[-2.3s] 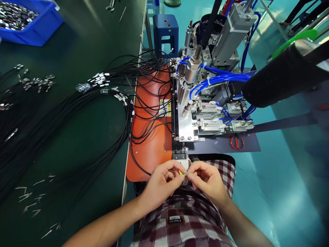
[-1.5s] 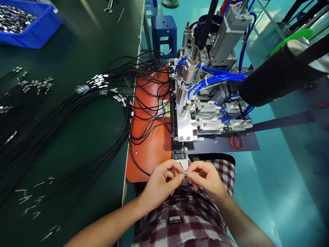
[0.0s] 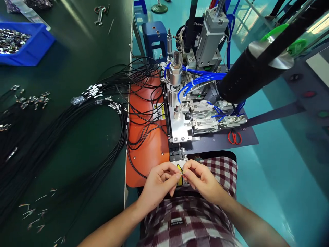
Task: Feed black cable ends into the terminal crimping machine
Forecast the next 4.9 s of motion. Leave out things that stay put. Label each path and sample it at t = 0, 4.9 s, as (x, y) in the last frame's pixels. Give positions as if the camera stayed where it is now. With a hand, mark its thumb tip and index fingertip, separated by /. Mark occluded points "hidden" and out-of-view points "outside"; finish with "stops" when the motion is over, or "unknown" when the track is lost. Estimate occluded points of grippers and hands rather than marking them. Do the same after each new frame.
black cable with stripped end: (132, 165) (127, 174)
left hand: (183, 173)/(179, 177) (178, 177)/(177, 183)

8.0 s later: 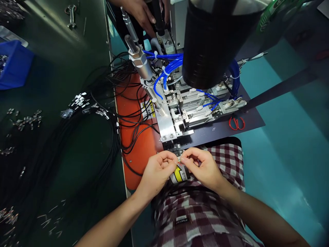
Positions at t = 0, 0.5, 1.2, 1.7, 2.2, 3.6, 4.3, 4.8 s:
left hand: (181, 158)/(178, 164) (173, 157)/(177, 154) (166, 154)/(175, 147) (167, 154)/(175, 147) (167, 153)/(175, 147) (168, 153)/(176, 147) (172, 158)/(176, 148) (171, 156)/(176, 148)
right hand: (181, 158)/(181, 162) (185, 146)/(188, 151) (181, 143)/(183, 148) (183, 143)/(183, 147) (180, 143)/(183, 148) (182, 144)/(183, 147) (184, 142)/(183, 144) (180, 143)/(181, 146)

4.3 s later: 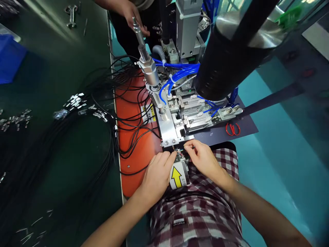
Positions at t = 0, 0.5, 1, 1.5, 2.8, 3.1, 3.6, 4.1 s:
left hand: (171, 163)/(176, 153) (170, 161)/(176, 153) (170, 162)/(176, 153) (170, 161)/(176, 152) (170, 161)/(178, 152) (170, 161)/(177, 151) (151, 178)/(154, 162) (145, 180)/(146, 162)
right hand: (184, 147)/(183, 149) (180, 148)/(181, 150) (180, 147)/(183, 152) (182, 153)/(183, 157) (180, 146)/(184, 153) (180, 148)/(184, 155) (180, 148)/(183, 153) (177, 151)/(182, 153)

